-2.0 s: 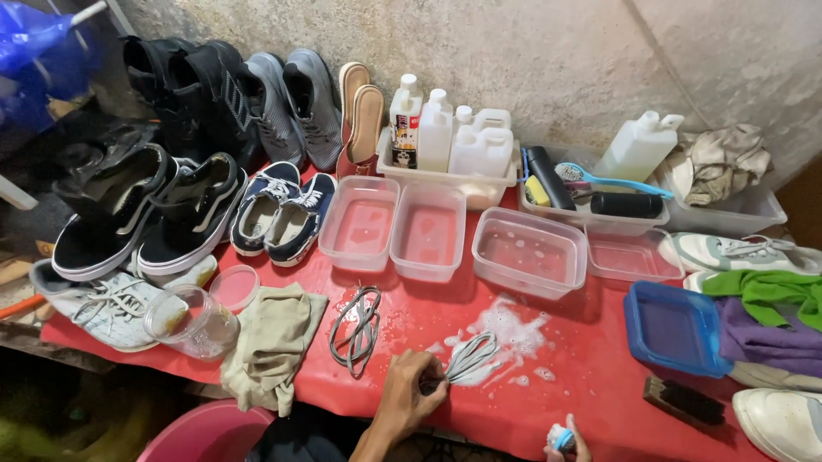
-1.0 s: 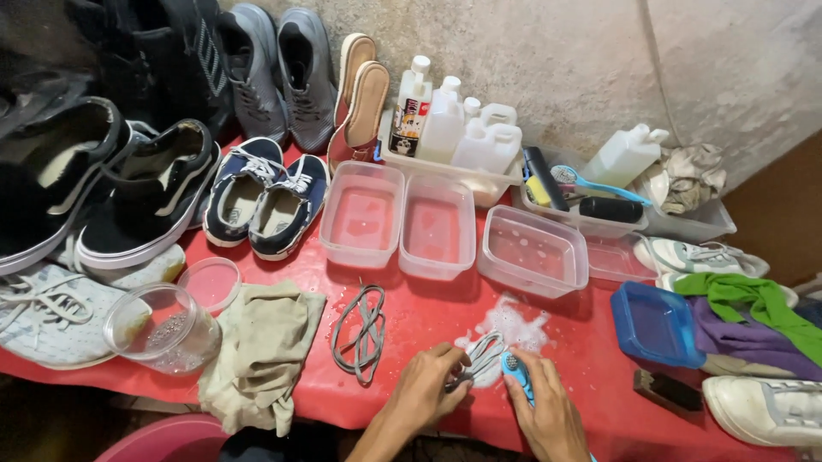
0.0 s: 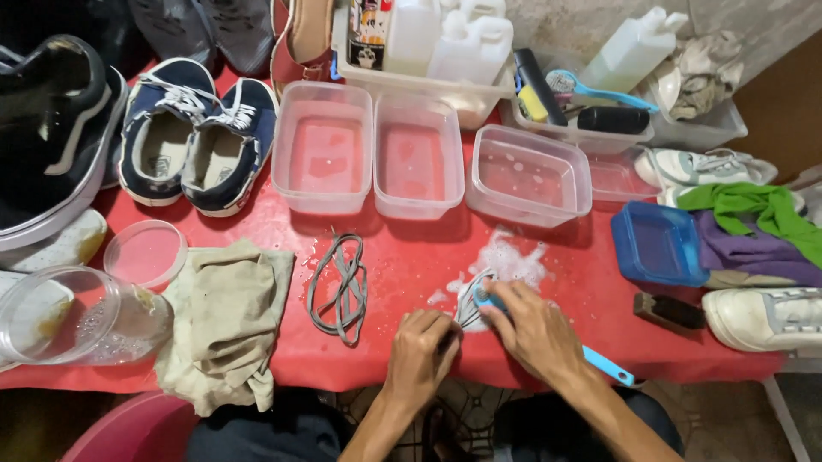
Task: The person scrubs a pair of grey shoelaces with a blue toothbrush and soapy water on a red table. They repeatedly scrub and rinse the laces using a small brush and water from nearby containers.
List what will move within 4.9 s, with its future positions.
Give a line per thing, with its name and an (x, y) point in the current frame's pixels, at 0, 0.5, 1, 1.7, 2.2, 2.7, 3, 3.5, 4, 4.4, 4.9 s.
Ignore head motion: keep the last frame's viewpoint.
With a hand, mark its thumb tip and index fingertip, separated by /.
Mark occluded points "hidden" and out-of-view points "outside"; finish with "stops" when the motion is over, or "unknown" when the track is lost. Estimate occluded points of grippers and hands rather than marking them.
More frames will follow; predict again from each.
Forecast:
light blue long-handled scrub brush: (489, 302) (510, 294) (474, 307) (498, 274) (467, 313) (500, 284) (509, 287) (503, 315) (501, 316) (519, 328) (522, 328)
left hand: (460, 337)/(456, 336) (459, 338)/(455, 334) (459, 338)/(454, 335) (458, 337)/(453, 335) (459, 337)/(453, 332) (458, 337)/(451, 337) (452, 329)/(451, 328) (427, 289)/(435, 287) (433, 288)/(433, 290) (437, 290)/(429, 291) (437, 290)/(425, 291)
right hand: (480, 317)/(481, 296) (495, 305)/(497, 286) (476, 313)/(476, 291) (491, 290)/(492, 260) (472, 320)/(468, 284) (490, 299)/(490, 271) (500, 300)/(501, 273) (498, 322)/(494, 294) (498, 322)/(495, 294) (516, 337)/(515, 304) (520, 340)/(520, 310)

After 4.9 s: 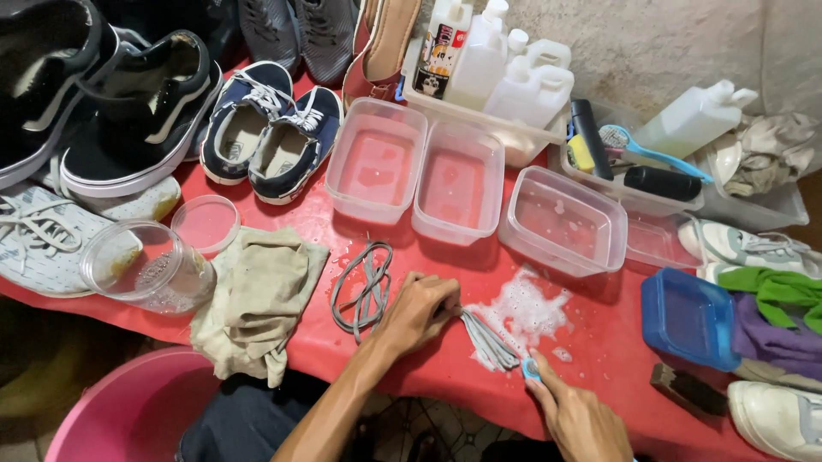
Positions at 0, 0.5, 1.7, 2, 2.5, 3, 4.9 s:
light blue long-handled scrub brush: (532, 371) (527, 376) (541, 363) (538, 360) (500, 330) (487, 335) (570, 394)
folded soapy grey shoelace: (487, 340) (488, 341) (488, 345) (488, 345) (472, 332) hidden (513, 351)
left hand: (456, 314)/(445, 312) (456, 313)/(446, 310) (455, 318)/(455, 308) (447, 308)/(462, 306) (449, 327)/(445, 323) (424, 321)/(446, 318) (479, 345)/(491, 314)
right hand: (527, 382)/(533, 352) (522, 388)/(528, 354) (532, 370)/(538, 341) (511, 368)/(539, 323) (468, 352)/(506, 291) (480, 352)/(495, 297) (565, 406)/(590, 374)

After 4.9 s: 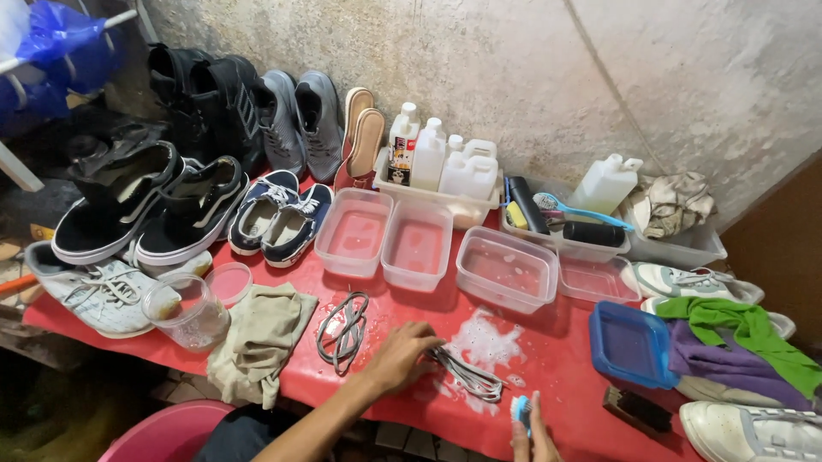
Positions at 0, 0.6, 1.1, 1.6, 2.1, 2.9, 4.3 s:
light blue long-handled scrub brush: (523, 413) (467, 383) (487, 387) (499, 393) (498, 393) (479, 384) (460, 367)
folded soapy grey shoelace: (465, 373) (448, 365) (456, 366) (460, 367) (460, 370) (454, 364) (453, 363)
left hand: (436, 370)/(445, 343) (432, 349)/(435, 356) (432, 350)/(434, 352) (434, 353)/(435, 354) (434, 357)/(436, 354) stops
right hand: (518, 424)/(538, 393) (468, 398)/(471, 366) (487, 401)/(490, 370) (498, 407)/(500, 377) (498, 407)/(501, 375) (478, 401)/(480, 365) (465, 381)/(462, 354)

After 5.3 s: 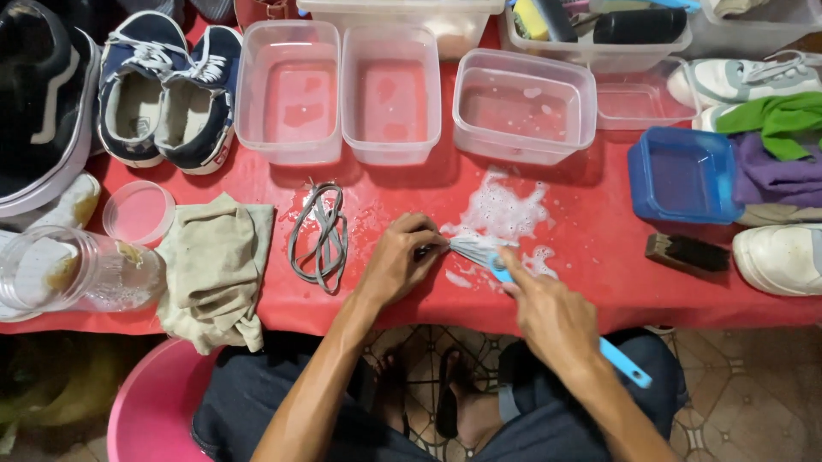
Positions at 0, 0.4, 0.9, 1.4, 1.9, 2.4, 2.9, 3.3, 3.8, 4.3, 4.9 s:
light blue long-handled scrub brush: (501, 269) (463, 254) (464, 253) (502, 246) (487, 229) (453, 264) (515, 220) (488, 234) (501, 216) (461, 258) (456, 259)
folded soapy grey shoelace: (474, 249) (481, 245) (486, 246) (470, 243) (463, 240) (472, 243) (472, 238) (463, 240) (460, 238) (463, 235) (464, 230)
left hand: (441, 251)/(442, 249) (442, 251)/(444, 251) (444, 252)/(445, 251) (441, 256)/(435, 255) (440, 267)/(430, 273) (443, 274)/(433, 275) (445, 270)/(434, 269) (442, 269)/(434, 266) (436, 269)/(427, 271) (440, 270)/(430, 271) (444, 272)/(431, 268)
right hand: (512, 289)/(502, 252) (469, 268)/(462, 236) (469, 269)/(463, 235) (502, 258)/(507, 226) (487, 241)/(488, 213) (458, 277)/(451, 247) (519, 234)/(517, 199) (495, 243)/(488, 214) (500, 230)/(504, 197) (459, 277)/(457, 235) (453, 278)/(447, 241)

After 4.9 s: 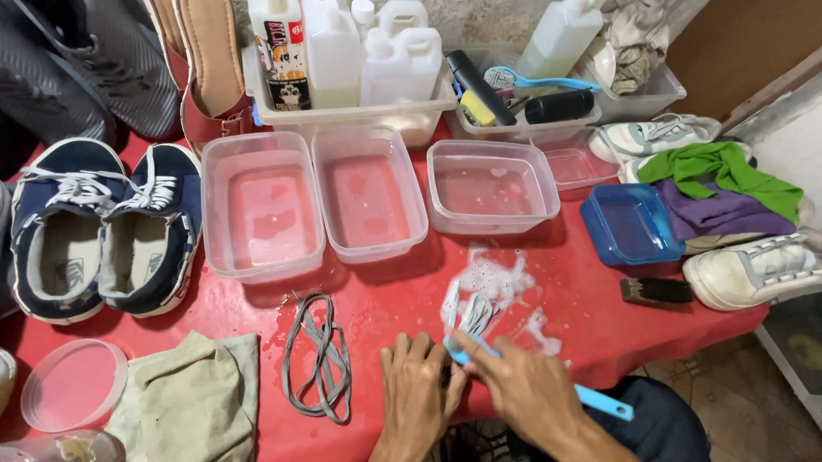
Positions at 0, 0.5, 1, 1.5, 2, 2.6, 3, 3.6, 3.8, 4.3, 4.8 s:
light blue long-handled scrub brush: (467, 349) (504, 296) (485, 331) (469, 306) (495, 292) (489, 298) (477, 314) (478, 322) (494, 291) (466, 343) (491, 324)
folded soapy grey shoelace: (469, 317) (469, 323) (460, 329) (460, 329) (468, 328) (466, 325) (462, 333) (461, 335) (470, 324) (472, 322) (467, 329)
right hand: (469, 371)/(453, 331) (510, 313)/(499, 277) (493, 348)/(475, 310) (475, 316)/(457, 279) (492, 315)/(476, 281) (504, 313)/(476, 279) (498, 326)/(467, 291) (493, 338)/(464, 299) (501, 309)/(486, 272) (496, 357)/(456, 319) (503, 338)/(485, 302)

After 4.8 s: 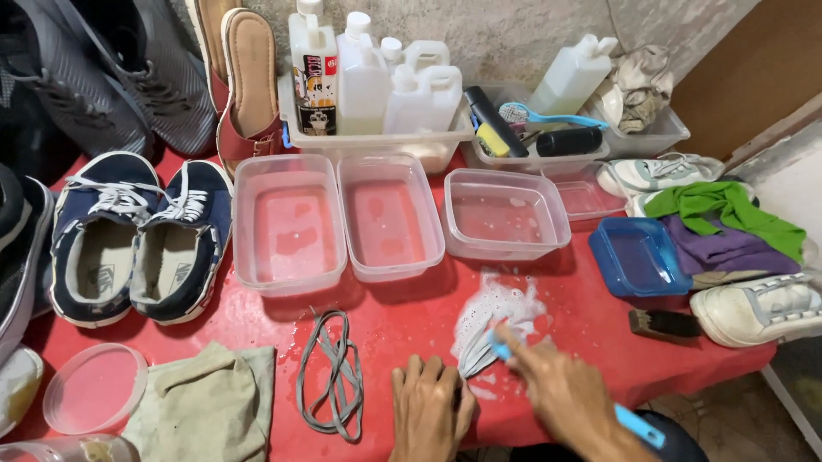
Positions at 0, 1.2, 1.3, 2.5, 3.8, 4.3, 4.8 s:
light blue long-handled scrub brush: (502, 349) (520, 322) (509, 331) (512, 325) (513, 315) (480, 364) (507, 335)
right hand: (514, 364)/(496, 327) (525, 340)/(519, 303) (514, 356)/(501, 318) (521, 342)/(502, 304) (523, 332)/(507, 296) (492, 380)/(474, 344) (518, 353)/(505, 313)

